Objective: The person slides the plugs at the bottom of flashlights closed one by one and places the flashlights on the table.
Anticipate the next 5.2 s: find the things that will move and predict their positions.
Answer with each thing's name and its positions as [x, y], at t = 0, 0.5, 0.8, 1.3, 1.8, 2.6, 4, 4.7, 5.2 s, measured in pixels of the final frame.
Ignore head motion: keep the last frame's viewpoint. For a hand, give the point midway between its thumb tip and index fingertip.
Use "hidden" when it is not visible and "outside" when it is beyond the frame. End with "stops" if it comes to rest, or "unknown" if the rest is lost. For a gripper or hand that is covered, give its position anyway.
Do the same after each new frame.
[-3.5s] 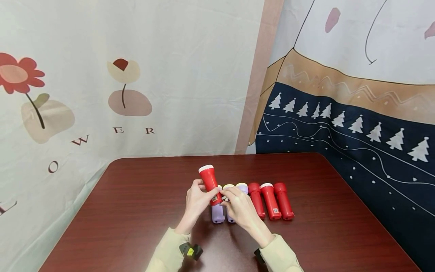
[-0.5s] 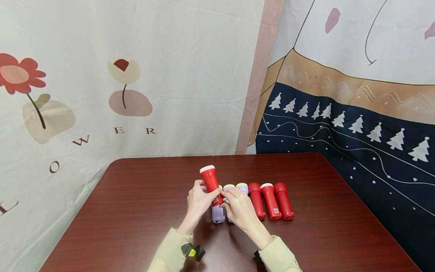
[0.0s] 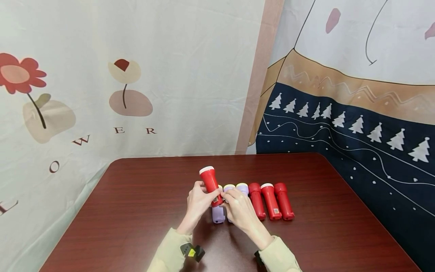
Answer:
red flashlight with white rim: [212, 186] [213, 186] [213, 186] [213, 186] [213, 186] [214, 187] [206, 194] [203, 204] [203, 205]
right hand: [215, 199] [215, 200] [215, 201] [215, 201] [214, 202] [214, 202] [210, 208] [211, 212] [211, 212]

